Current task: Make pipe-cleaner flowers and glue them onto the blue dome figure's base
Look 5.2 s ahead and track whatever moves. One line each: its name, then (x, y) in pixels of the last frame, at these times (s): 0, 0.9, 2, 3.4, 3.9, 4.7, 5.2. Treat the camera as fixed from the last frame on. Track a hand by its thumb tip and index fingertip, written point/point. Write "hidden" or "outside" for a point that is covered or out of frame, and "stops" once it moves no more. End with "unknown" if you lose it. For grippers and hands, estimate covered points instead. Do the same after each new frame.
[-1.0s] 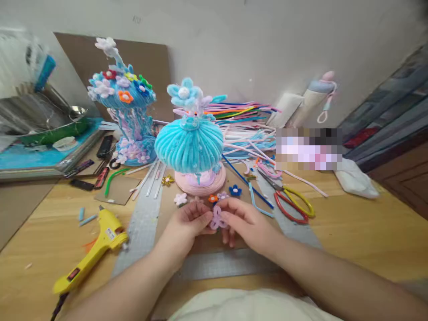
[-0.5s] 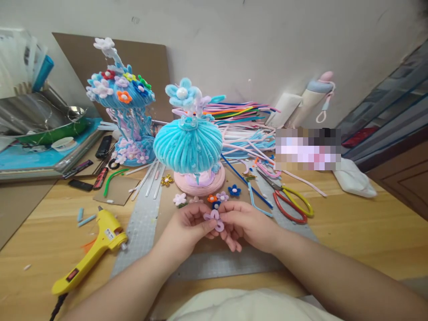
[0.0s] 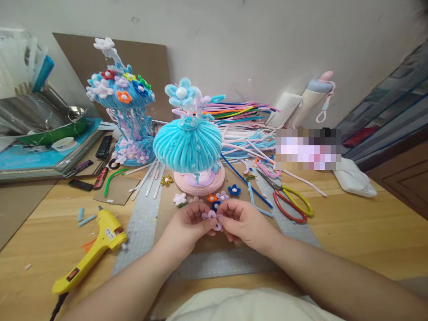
right hand: (215, 219)/(218, 220) (217, 217)/(221, 219) (214, 213)/(218, 220) (219, 225)/(214, 223) (222, 228)/(217, 230) (221, 225)/(219, 223) (219, 218)/(220, 219)

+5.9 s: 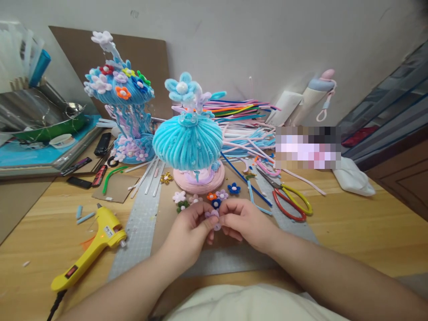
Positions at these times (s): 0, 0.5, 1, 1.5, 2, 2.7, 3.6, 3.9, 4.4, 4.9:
lilac pipe-cleaner flower: (214, 219) (212, 219) (212, 218) (212, 219) (213, 210) (213, 223) (215, 218) (216, 223) (217, 222) (214, 215)
left hand: (225, 217)/(218, 222) (218, 212)/(215, 215) (221, 216)/(215, 217) (222, 215)/(214, 217) (215, 212)/(213, 210) (221, 216)/(215, 223) (218, 215)/(216, 218) (220, 219)/(221, 222) (221, 220)/(216, 223) (220, 214)/(215, 215)
right hand: (219, 222)/(222, 225) (218, 223)/(218, 222) (213, 218)/(218, 217) (213, 218)/(217, 217) (217, 212)/(222, 216) (217, 225)/(218, 232) (218, 221)/(215, 218) (221, 226)/(217, 223) (224, 226)/(221, 229) (220, 212)/(223, 221)

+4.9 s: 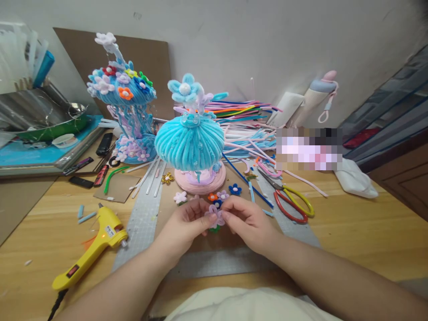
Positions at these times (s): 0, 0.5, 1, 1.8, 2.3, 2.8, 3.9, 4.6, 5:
lilac pipe-cleaner flower: (215, 216) (216, 222) (217, 221) (218, 230) (216, 218) (215, 220) (217, 225) (215, 218) (213, 220)
left hand: (221, 214)/(216, 215) (221, 226)/(221, 226) (221, 220)/(220, 220) (226, 229)/(218, 231) (223, 220)/(219, 217) (221, 219)/(219, 220) (224, 219)/(218, 224) (224, 221)/(217, 218) (218, 223)/(218, 223)
right hand: (222, 213)/(224, 221) (222, 223)/(224, 234) (221, 224)/(218, 221) (222, 226)/(227, 237) (217, 212)/(223, 223) (222, 224)/(219, 223) (218, 219)/(221, 228) stops

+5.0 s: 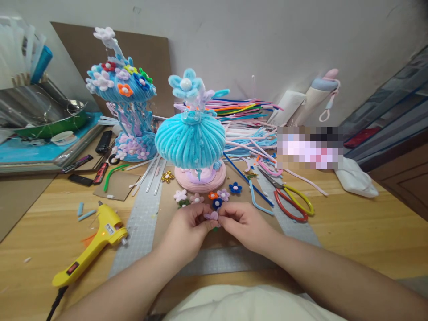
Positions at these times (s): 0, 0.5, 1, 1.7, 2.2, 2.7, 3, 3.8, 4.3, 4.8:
lilac pipe-cleaner flower: (213, 218) (216, 222) (217, 221) (217, 225) (217, 211) (218, 211) (218, 214) stops
left hand: (218, 221)/(218, 222) (221, 221)/(218, 225) (222, 221)/(218, 224) (224, 227)/(219, 229) (221, 213)/(216, 214) (214, 212)/(213, 204) (222, 217)/(216, 213) (220, 214)/(215, 215) (212, 224)/(214, 227) (218, 216)/(213, 215)
right hand: (220, 219)/(223, 228) (222, 226)/(219, 223) (225, 225)/(222, 226) (220, 224)/(225, 234) (218, 210)/(219, 214) (218, 212)/(222, 219) (218, 217)/(221, 222) (214, 217)/(217, 220) (220, 221)/(224, 229) (217, 217)/(218, 221)

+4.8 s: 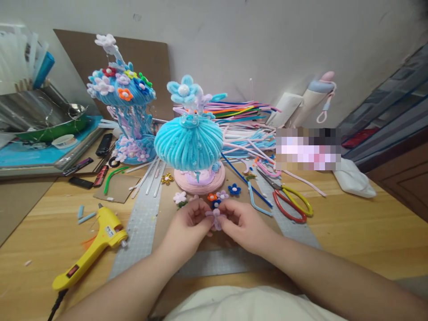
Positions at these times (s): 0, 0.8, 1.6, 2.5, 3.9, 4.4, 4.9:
left hand: (217, 217)/(212, 216) (219, 220)/(217, 230) (218, 222)/(217, 225) (217, 223)/(216, 231) (217, 217)/(215, 221) (215, 217)/(213, 223) (215, 219)/(213, 228)
right hand: (216, 219)/(217, 222) (220, 221)/(228, 231) (215, 219)/(223, 230) (221, 223)/(228, 231) (218, 217)/(222, 225) stops

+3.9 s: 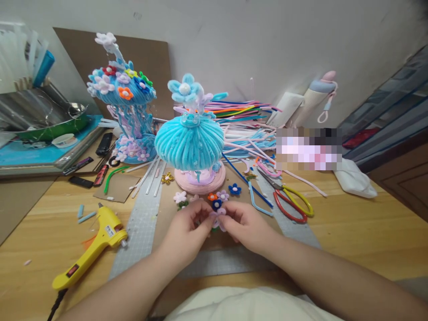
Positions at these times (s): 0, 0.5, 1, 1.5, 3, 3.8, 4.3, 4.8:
lilac pipe-cleaner flower: (218, 218) (219, 216) (219, 217) (220, 219) (208, 207) (211, 213) (217, 217) (221, 216)
left hand: (218, 217)/(215, 221) (216, 217)/(214, 223) (216, 219)/(213, 228) (218, 216)/(217, 219) (211, 207)/(203, 204) (217, 212)/(211, 208) (221, 214)/(214, 210) (224, 219)/(219, 215)
right hand: (218, 217)/(222, 225) (218, 218)/(223, 224) (217, 218)/(222, 224) (217, 224)/(224, 227) (236, 191)/(227, 206) (221, 210)/(219, 211) (218, 209)/(224, 218) (218, 213)/(220, 220)

